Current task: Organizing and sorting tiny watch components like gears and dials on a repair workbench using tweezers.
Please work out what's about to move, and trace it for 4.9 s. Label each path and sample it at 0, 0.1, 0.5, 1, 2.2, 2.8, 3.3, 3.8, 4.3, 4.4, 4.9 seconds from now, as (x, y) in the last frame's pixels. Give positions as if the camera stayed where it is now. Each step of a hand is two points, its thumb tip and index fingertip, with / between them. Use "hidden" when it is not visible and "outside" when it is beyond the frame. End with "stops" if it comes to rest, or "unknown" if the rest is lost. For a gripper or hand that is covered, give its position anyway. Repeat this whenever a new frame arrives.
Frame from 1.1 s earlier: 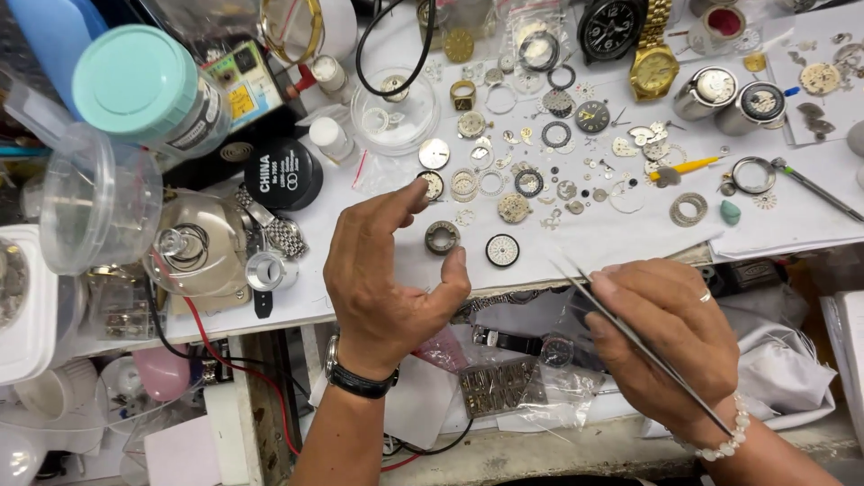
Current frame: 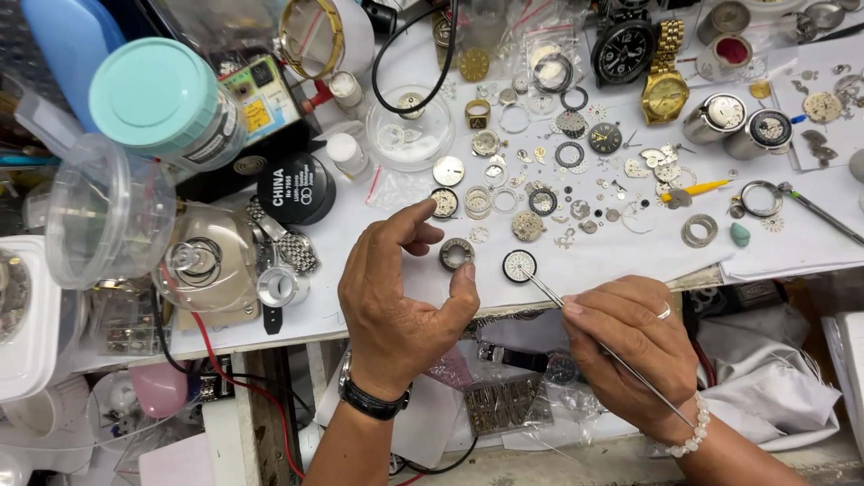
metal tweezers: (607, 348) (608, 348) (609, 351) (610, 356) (618, 362) (608, 336) (612, 355) outside outside outside (725, 411)
clear round plastic tub: (115, 216) (115, 216) (115, 216) (115, 216) (115, 216) (115, 216) (95, 187) (454, 470) (497, 452) (505, 453) (489, 424)
clear round plastic lid: (89, 211) (89, 211) (89, 211) (89, 211) (89, 211) (89, 211) (84, 180) (461, 470) (509, 456) (518, 458) (687, 354)
left hand: (460, 266)/(427, 207) (453, 262)/(415, 210) (400, 257)/(384, 228) (415, 253)/(390, 230) (459, 271)/(439, 281) (258, 234)/(157, 184) (146, 243)/(48, 148) outside/(456, 398) outside/(478, 345) outside/(497, 349) outside/(481, 346)
right hand: (569, 315)/(571, 309) (568, 315)/(570, 309) (574, 318)/(573, 312) (570, 319)/(570, 314) (570, 320)/(574, 322) (566, 298)/(567, 300) (563, 317)/(569, 317) outside outside outside (673, 410)/(683, 390)

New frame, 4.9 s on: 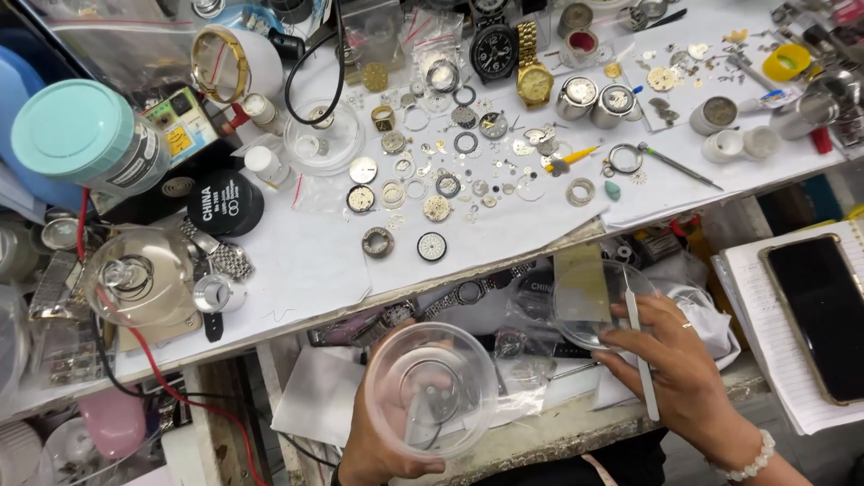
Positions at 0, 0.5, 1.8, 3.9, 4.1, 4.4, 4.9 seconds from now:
metal tweezers: (640, 348) (634, 343) (536, 381) (615, 168) (643, 166) (745, 142) (612, 304)
clear round plastic tub: (431, 392) (440, 372) (443, 362) hidden (459, 363) (462, 363) (465, 349)
clear round plastic lid: (603, 305) (584, 296) hidden hidden hidden hidden hidden
white watch movement with black rim: (431, 246) (431, 246) (434, 335) hidden (448, 345) (446, 348) (435, 343)
white watch movement with dark rim: (581, 90) (581, 90) (581, 90) (581, 90) (589, 86) (603, 106) (526, 307)
left hand: (440, 469)/(414, 320) (469, 432)/(386, 327) (478, 407)/(387, 326) unknown
right hand: (600, 358)/(604, 337) (606, 330)/(609, 284) (491, 366)/(486, 358) (599, 134)/(587, 114) (610, 128)/(612, 106) (693, 123)/(694, 104) (584, 304)/(579, 286)

